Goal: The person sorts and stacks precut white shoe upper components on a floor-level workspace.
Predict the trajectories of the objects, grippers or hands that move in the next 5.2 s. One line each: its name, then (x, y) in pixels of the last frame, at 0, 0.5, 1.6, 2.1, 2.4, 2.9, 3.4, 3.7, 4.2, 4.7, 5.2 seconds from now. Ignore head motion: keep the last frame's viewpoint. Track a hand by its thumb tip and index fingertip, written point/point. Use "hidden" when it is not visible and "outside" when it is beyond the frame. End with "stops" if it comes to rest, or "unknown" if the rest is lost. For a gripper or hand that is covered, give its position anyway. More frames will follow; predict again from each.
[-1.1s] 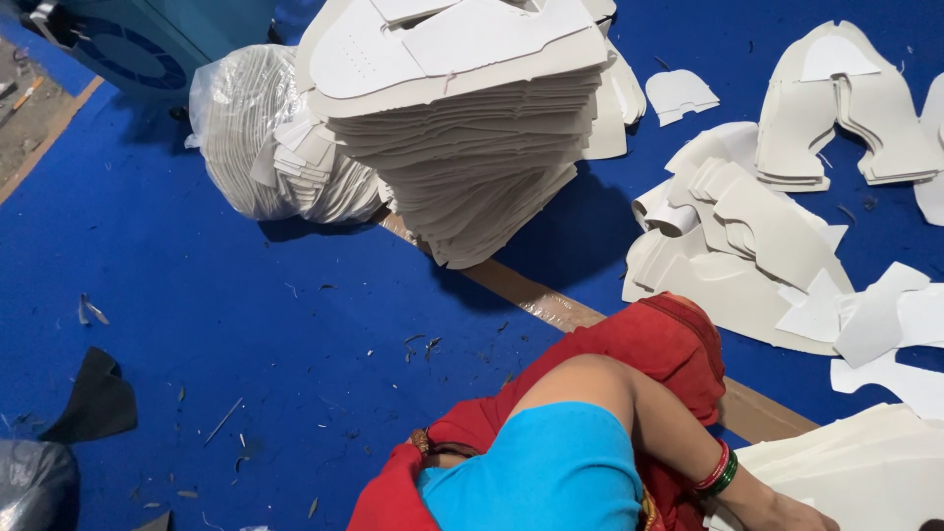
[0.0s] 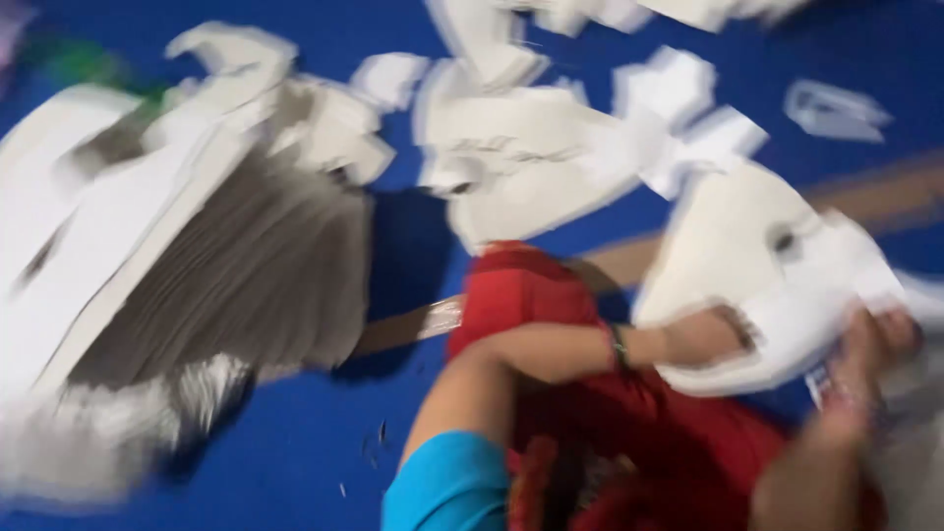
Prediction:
white curved shoe side panel: (848, 280) (754, 257) (738, 269) (747, 259) (752, 236) (751, 246) stops
white curved shoe side panel: (664, 111) (664, 111) (664, 111) (664, 111) (664, 111) (664, 111) (625, 109) (596, 97) (705, 95) (567, 197) (528, 209)
left hand: (725, 352)/(737, 348) (678, 312)/(698, 305) (672, 312)/(695, 304) (672, 308)/(698, 292) (674, 286)/(685, 247) (625, 159)/(627, 126) (594, 139)/(586, 109) (561, 140)/(557, 98) (651, 123)/(641, 86) (548, 147)/(572, 136) (611, 154)/(614, 122)
right hand: (839, 253)/(860, 267) (786, 249)/(797, 246) (774, 255)/(788, 237) (758, 257)/(815, 240) (695, 273)/(743, 249) (777, 343)/(720, 277) (697, 530)/outside (676, 342)/(670, 331) (763, 309)/(735, 312) (764, 314)/(761, 310) (739, 304)/(765, 293)

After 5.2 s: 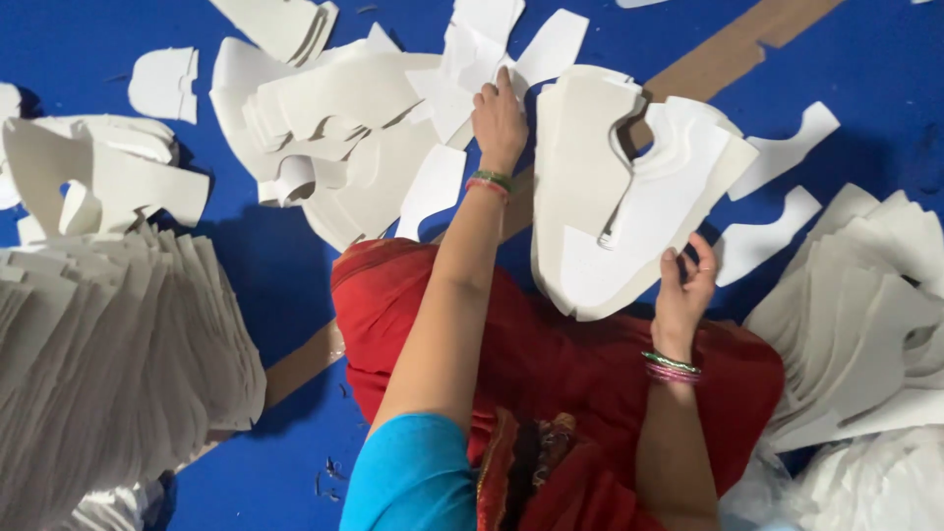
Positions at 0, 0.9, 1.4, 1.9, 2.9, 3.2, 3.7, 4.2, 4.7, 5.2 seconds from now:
white curved shoe side panel: (481, 32) (488, 20) (547, 303) (553, 224) (587, 250) (584, 246) (580, 213) (573, 220) (570, 216) (567, 215)
left hand: (508, 109)/(503, 71) (482, 43)/(481, 45) (541, 158)/(544, 114) (536, 171)/(520, 168) (570, 225)/(567, 211) (571, 224)/(564, 207) (568, 201)/(559, 189) (568, 202)/(559, 185) (567, 146)/(566, 126) (555, 138)/(553, 130)
right hand: (667, 254)/(689, 236) (674, 259)/(693, 240) (538, 272)/(543, 230) (580, 297)/(586, 277) (557, 309)/(564, 289) (556, 311)/(570, 270) (557, 315)/(567, 272) (550, 318)/(560, 274) (547, 323)/(556, 281) (544, 326)/(555, 283)

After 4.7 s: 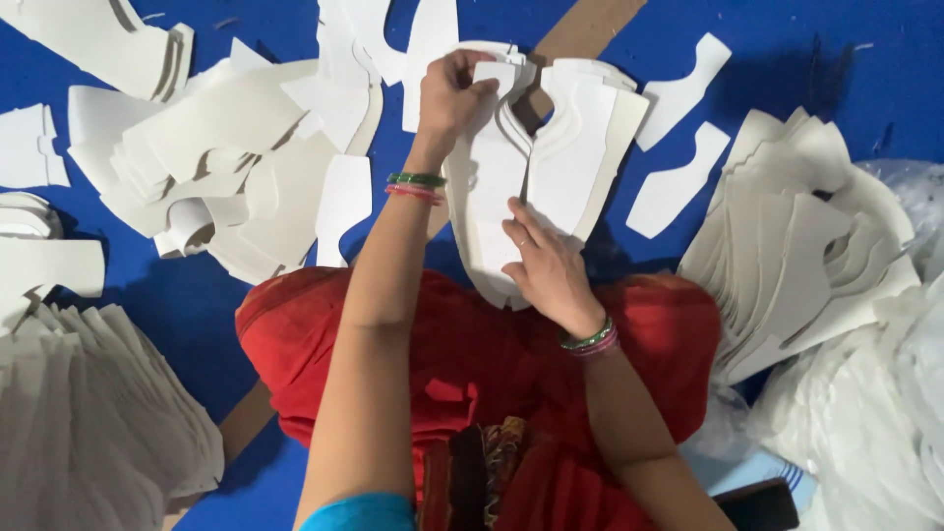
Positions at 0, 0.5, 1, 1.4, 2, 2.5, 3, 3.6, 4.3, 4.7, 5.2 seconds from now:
white curved shoe side panel: (497, 148) (493, 148) (497, 152) (492, 152) (494, 158) (492, 191) (471, 133) (510, 147) stops
left hand: (491, 83)/(486, 61) (476, 76)/(473, 68) (484, 81)/(478, 63) (483, 83)/(482, 69) (485, 85)/(484, 70) (502, 120)/(486, 83) (512, 194)/(495, 150) (656, 388)/(681, 347) (642, 315)/(637, 290) (636, 310)/(624, 291) (627, 337)/(628, 316)
right hand: (508, 269)/(507, 224) (505, 272)/(506, 226) (504, 271)/(505, 226) (503, 273)/(505, 228) (503, 275)/(504, 230) (495, 281)/(498, 237) (486, 253)/(497, 212) (595, 230)/(613, 229) (571, 266)/(588, 265) (571, 257)/(588, 246) (578, 243)/(592, 254)

